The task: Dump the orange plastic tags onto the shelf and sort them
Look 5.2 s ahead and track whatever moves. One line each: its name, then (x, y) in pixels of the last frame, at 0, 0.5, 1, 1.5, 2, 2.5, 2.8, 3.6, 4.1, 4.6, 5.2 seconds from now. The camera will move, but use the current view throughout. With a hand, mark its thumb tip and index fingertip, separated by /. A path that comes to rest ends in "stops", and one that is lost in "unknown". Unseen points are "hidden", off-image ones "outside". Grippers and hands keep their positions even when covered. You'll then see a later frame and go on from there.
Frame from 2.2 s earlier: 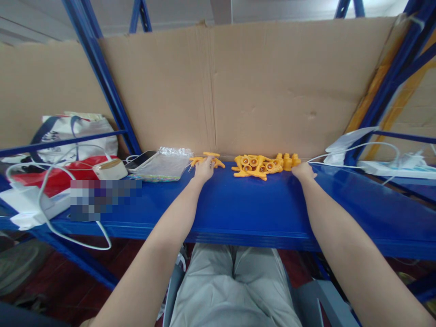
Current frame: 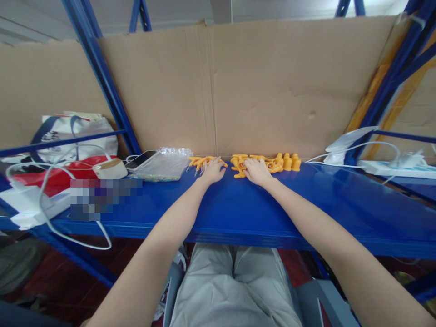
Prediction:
left hand: (223, 169)/(227, 166) (238, 178)/(239, 180) (237, 177)/(237, 176) (229, 163)/(236, 159) (232, 164)/(235, 165) (237, 164)/(239, 164) (238, 164)/(239, 165) (240, 162)/(238, 164) (245, 163)/(238, 165) (237, 170)/(236, 168) (240, 168)/(243, 164)
right hand: (245, 169)/(242, 165) (243, 168)/(241, 164) (246, 164)/(242, 164) (251, 158)/(242, 159) (243, 161)/(238, 158) (245, 163)/(239, 160) (245, 162)/(240, 161) (247, 161)/(239, 158) (248, 159)/(240, 160) (245, 167)/(239, 162) (252, 156)/(245, 159)

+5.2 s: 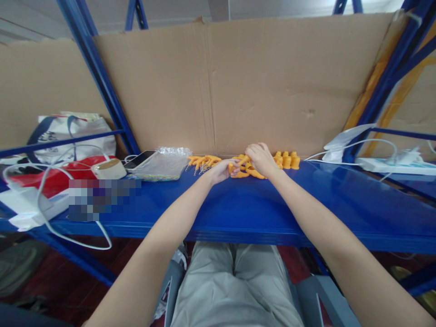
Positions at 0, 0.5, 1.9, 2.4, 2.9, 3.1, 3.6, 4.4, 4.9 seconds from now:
orange T-handle corkscrew: (231, 167) (228, 165) (218, 155) (213, 154) (211, 158) (211, 158) (211, 158) (211, 158) hidden
orange plastic sleeve: (245, 160) (245, 158) (288, 161) (288, 161) (287, 161) (287, 164) stops
orange plastic sleeve: hidden hidden hidden hidden hidden hidden hidden (263, 162) (242, 159)
left hand: (238, 167)/(242, 163) (235, 164)/(240, 159) (223, 154)/(221, 154) (219, 163)/(219, 156) (219, 170)/(216, 163) (219, 171)/(218, 164) (236, 172)/(239, 169) (222, 166)/(227, 162) (231, 161)/(235, 162)
right hand: (250, 155)/(244, 158) (250, 153)/(243, 153) (283, 161)/(288, 162) (281, 167)/(287, 163) (282, 161)/(290, 156) (285, 157)/(290, 153) (275, 160)/(274, 159) (262, 159)/(262, 162) (238, 160)/(234, 156)

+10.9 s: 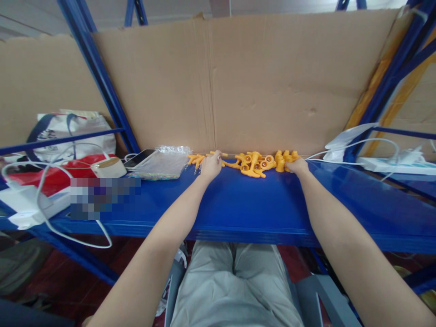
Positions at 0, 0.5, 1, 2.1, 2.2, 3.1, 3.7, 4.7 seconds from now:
orange T-handle corkscrew: hidden hidden (244, 158) (228, 152) (228, 148) (236, 158) (236, 159) (235, 161)
orange plastic sleeve: hidden hidden (256, 160) (245, 151) (247, 149) (243, 158) stops
left hand: (218, 159)/(221, 156) (218, 170)/(216, 162) (219, 170)/(219, 162) (225, 159)/(225, 147) (226, 155)/(226, 142) (231, 161)/(237, 161) (232, 163)/(236, 164) (236, 163)/(238, 166)

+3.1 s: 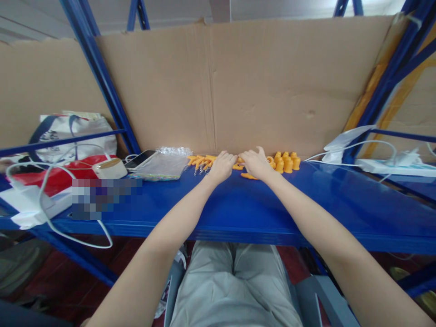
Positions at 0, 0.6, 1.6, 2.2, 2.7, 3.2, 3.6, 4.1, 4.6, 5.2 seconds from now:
orange T-handle corkscrew: (236, 159) (236, 160) (235, 163) (236, 165) (221, 156) (220, 155) (215, 157) (213, 157) (213, 157) hidden
orange plastic sleeve: (243, 159) (242, 160) (243, 158) (248, 160) (302, 154) (297, 164) stops
left hand: (231, 162)/(237, 162) (232, 164)/(236, 165) (236, 165)/(238, 167) (237, 167)/(238, 169) (221, 158)/(221, 160) (219, 160)/(223, 157) (219, 165)/(217, 160) (220, 166)/(217, 160) (226, 167)/(226, 162) (234, 168)/(240, 165)
right hand: (242, 161)/(238, 160) (242, 162)/(239, 161) (246, 160)/(241, 159) (253, 159)/(246, 159) (296, 152)/(299, 153) (295, 158)/(297, 161) (300, 147)/(290, 147) (262, 154)/(255, 159) (259, 156)/(252, 162) (258, 157)/(253, 162)

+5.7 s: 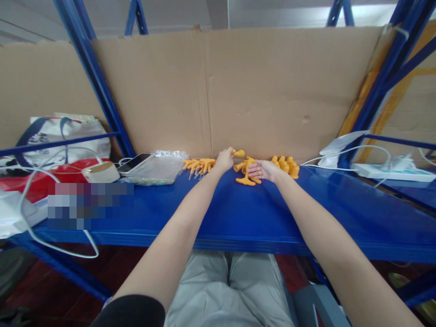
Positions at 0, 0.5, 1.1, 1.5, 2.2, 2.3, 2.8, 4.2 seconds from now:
orange T-handle corkscrew: (232, 153) (227, 155) (223, 164) (222, 163) (224, 168) (224, 169) stops
orange plastic sleeve: (240, 154) (238, 157) (237, 163) (238, 162) (239, 167) stops
left hand: (230, 156)/(234, 154) (224, 159)/(227, 160) (221, 166)/(222, 167) (221, 165)/(223, 166) (226, 168)/(228, 168) (227, 168)/(229, 167) (229, 168)/(231, 169) (229, 170)/(229, 173)
right hand: (254, 162)/(248, 167) (251, 169)/(247, 169) (248, 168)/(240, 166) (248, 168)/(238, 161) (239, 168)/(235, 164) (239, 168)/(236, 165) (238, 167)/(236, 164) (238, 171)/(228, 166)

